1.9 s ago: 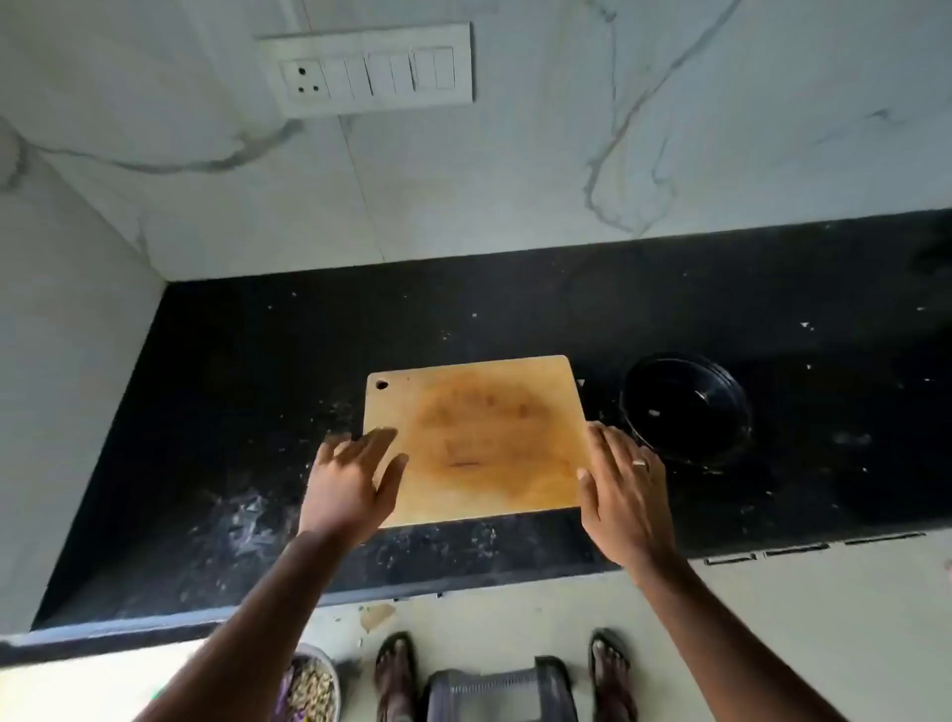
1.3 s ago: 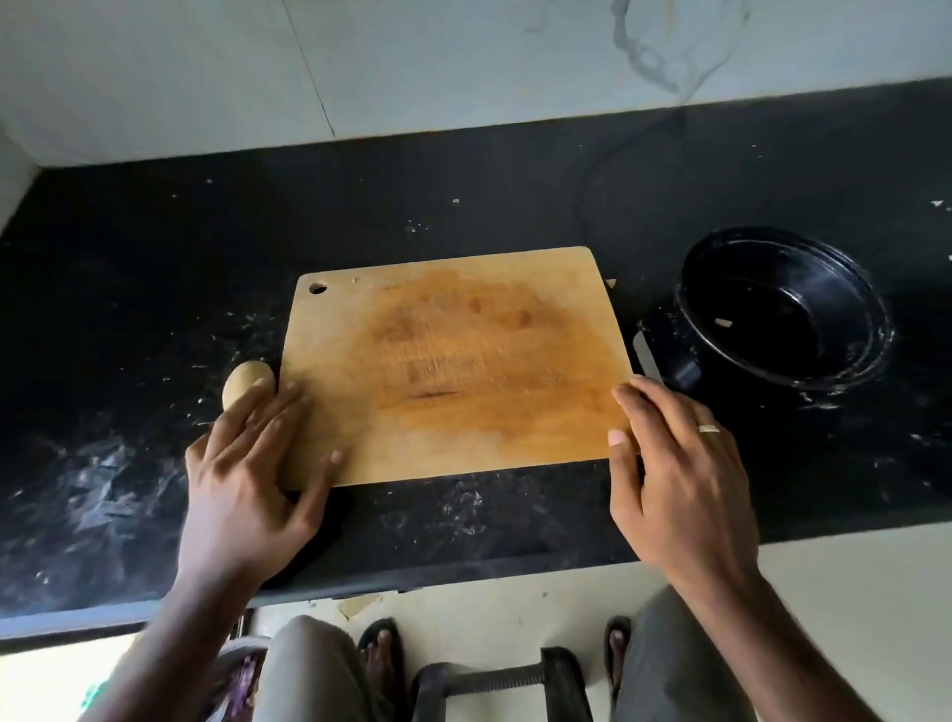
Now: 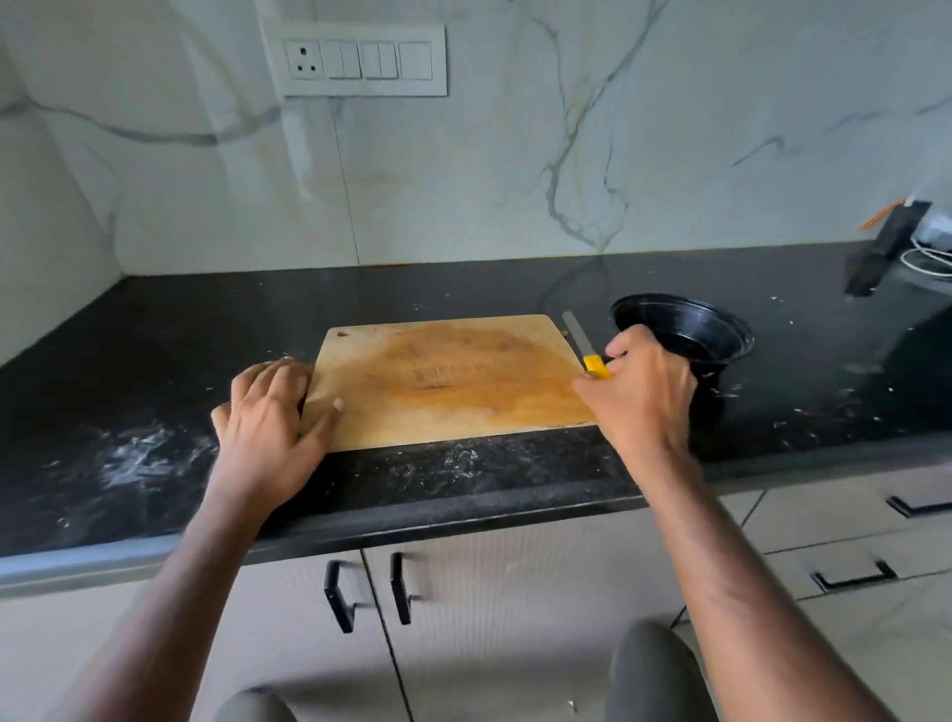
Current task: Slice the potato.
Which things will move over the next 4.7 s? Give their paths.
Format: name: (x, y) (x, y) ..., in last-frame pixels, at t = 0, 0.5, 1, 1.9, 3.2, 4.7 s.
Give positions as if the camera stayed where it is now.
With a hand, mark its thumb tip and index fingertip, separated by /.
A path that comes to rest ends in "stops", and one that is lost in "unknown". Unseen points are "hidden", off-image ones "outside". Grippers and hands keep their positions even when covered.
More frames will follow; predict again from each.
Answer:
small knife with yellow handle: (589, 354) (555, 363) (545, 359) (552, 370) (498, 333) (485, 359)
light brown potato: hidden (277, 422) (271, 418) (443, 341) stops
left hand: (338, 402)/(313, 376) (249, 395)/(245, 383) (303, 411)/(254, 413) (448, 362)/(454, 325) (456, 367)/(455, 331) (465, 349)/(457, 332)
right hand: (589, 379)/(609, 354) (547, 372)/(566, 372) (541, 384)/(548, 374) (545, 383)/(561, 370) (500, 346)/(497, 320) (490, 356)/(491, 347)

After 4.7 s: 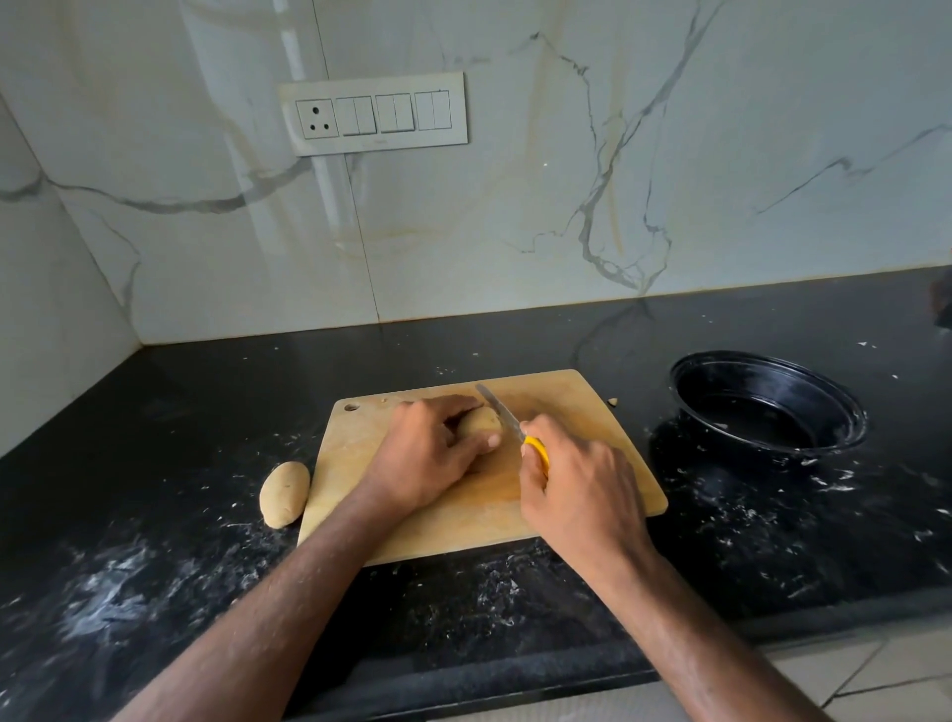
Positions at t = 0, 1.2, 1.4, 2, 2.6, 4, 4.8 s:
small knife with yellow handle: (519, 432) (518, 436) (518, 437) (512, 434) (506, 426) (510, 453) (506, 423)
light brown potato: (476, 426) (469, 422) (468, 423) (468, 422) (469, 420) (465, 418) (458, 417)
left hand: (497, 435)/(486, 413) (485, 433)/(476, 408) (488, 434)/(475, 403) (487, 433)/(474, 401) (491, 430)/(475, 412) (480, 426)/(473, 406) (474, 430)/(467, 412)
right hand: (528, 448)/(529, 435) (525, 465)/(526, 451) (527, 462)/(525, 447) (522, 462)/(523, 446) (512, 441)/(508, 436) (517, 475)/(511, 456) (510, 440)/(509, 429)

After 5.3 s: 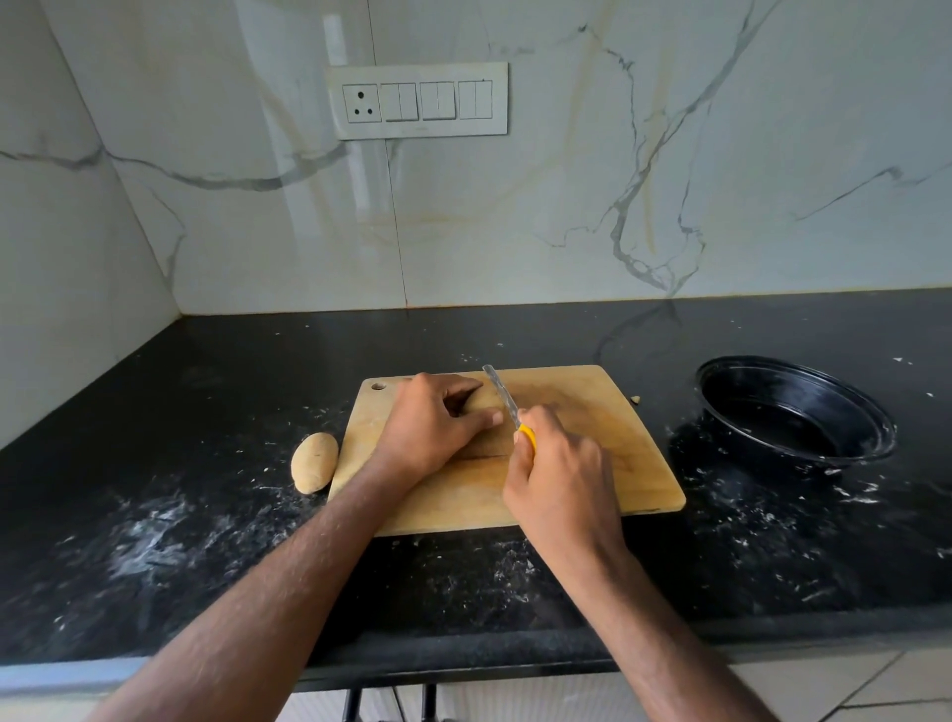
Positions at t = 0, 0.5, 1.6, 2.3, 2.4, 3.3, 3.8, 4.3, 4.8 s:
small knife with yellow handle: (515, 415) (517, 413) (501, 400) (506, 433) (509, 434) (513, 422) (512, 416) (516, 419) (494, 406)
left hand: (502, 411)/(476, 408) (495, 407)/(492, 404) (495, 406)/(470, 416) (493, 407)/(475, 420) (493, 406)/(480, 411) (495, 408)/(483, 388) (492, 406)/(477, 404) (487, 406)/(472, 415) (487, 405)/(480, 382)
right hand: (523, 439)/(523, 430) (521, 445)/(523, 429) (513, 423)/(502, 413) (512, 452)/(505, 429) (518, 456)/(510, 431) (523, 442)/(521, 434) (515, 453)/(515, 437) (528, 424)/(520, 414) (504, 422)/(498, 404)

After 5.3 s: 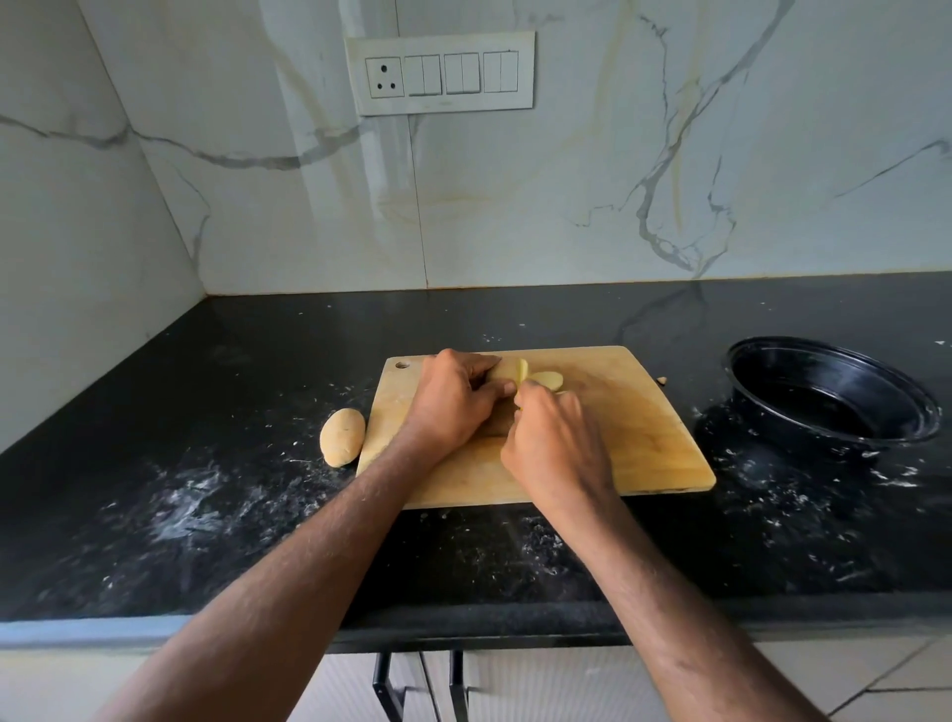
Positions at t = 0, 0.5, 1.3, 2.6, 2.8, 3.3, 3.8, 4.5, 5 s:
small knife with yellow handle: (518, 393) (530, 410) (547, 399) (520, 385) (515, 394) (533, 387) (521, 381) (507, 367) (512, 400)
left hand: (512, 380)/(495, 398) (511, 379)/(496, 375) (512, 383)/(508, 370) (509, 379)/(505, 379) (505, 381)/(504, 385) (507, 379)/(496, 362) (507, 377)/(490, 392) (503, 376)/(498, 393) (501, 375)/(503, 376)
right hand: (523, 408)/(515, 385) (542, 432)/(534, 409) (555, 424)/(552, 412) (530, 392)/(523, 384) (521, 402)/(517, 393) (539, 398)/(535, 389) (524, 403)/(521, 386) (516, 392)/(511, 375) (514, 428)/(510, 405)

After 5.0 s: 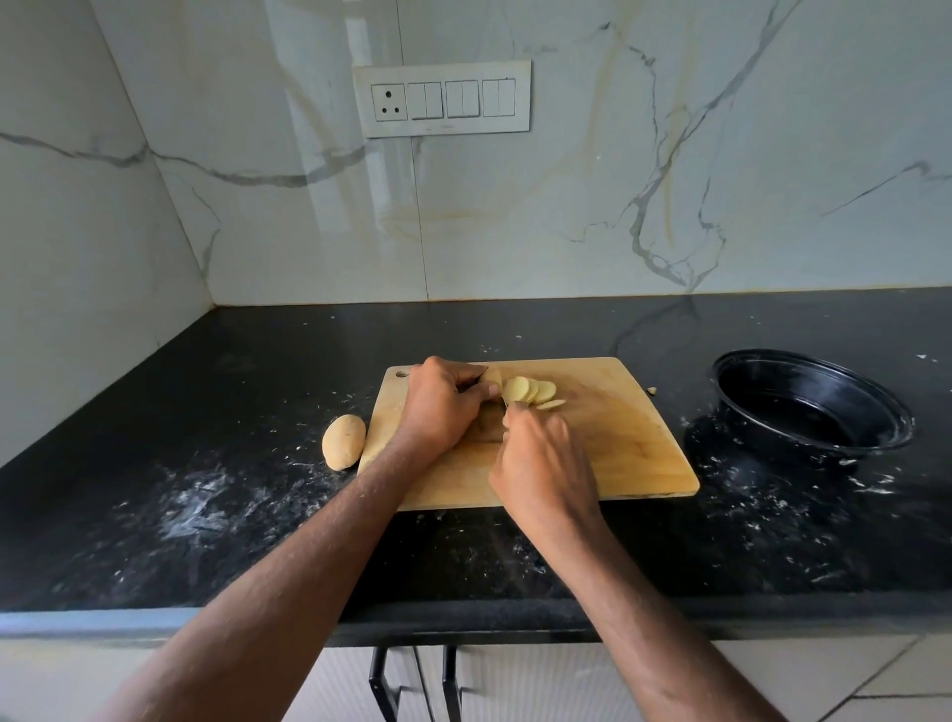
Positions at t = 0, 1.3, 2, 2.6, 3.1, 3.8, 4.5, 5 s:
small knife with yellow handle: (506, 408) (513, 396) (506, 387) (492, 372) (501, 409) (515, 395) (509, 398) (504, 391)
left hand: (496, 384)/(498, 385) (499, 383)/(497, 380) (494, 382)/(495, 388) (489, 381)/(492, 383) (489, 381)/(491, 382) (491, 380)/(486, 365) (487, 379)/(493, 376) (485, 378)/(492, 381)
right hand: (507, 434)/(504, 412) (518, 423)/(517, 407) (512, 410)/(507, 394) (506, 392)/(498, 382) (508, 427)/(504, 408) (520, 414)/(520, 401) (513, 418)/(517, 409) (509, 415)/(508, 401)

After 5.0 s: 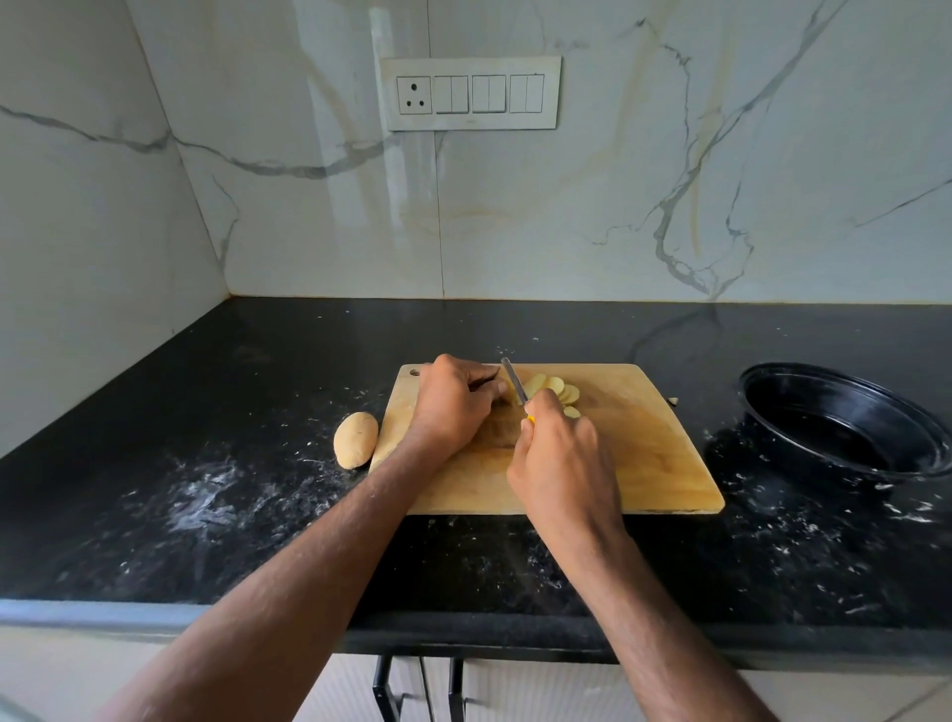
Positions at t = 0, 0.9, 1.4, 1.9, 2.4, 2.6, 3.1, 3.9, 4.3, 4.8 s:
small knife with yellow handle: (522, 396) (502, 382) (521, 416) (536, 407) (520, 398) (520, 399) (518, 396) (510, 391) (504, 389) (497, 387)
left hand: (502, 381)/(509, 384) (493, 380)/(506, 383) (496, 382)/(502, 378) (501, 381)/(498, 369) (491, 386)/(499, 391) (492, 385)/(500, 395) (487, 384)/(497, 394) (483, 384)/(493, 396) (481, 385)/(493, 398) (484, 380)/(492, 389)
right hand: (527, 421)/(527, 406) (514, 398)/(512, 375) (531, 439)/(525, 416) (544, 421)/(542, 413) (525, 409)/(526, 396) (525, 414)/(526, 399) (524, 407)/(527, 395) (516, 406)/(517, 393) (513, 404)/(514, 391) (509, 405)/(505, 387)

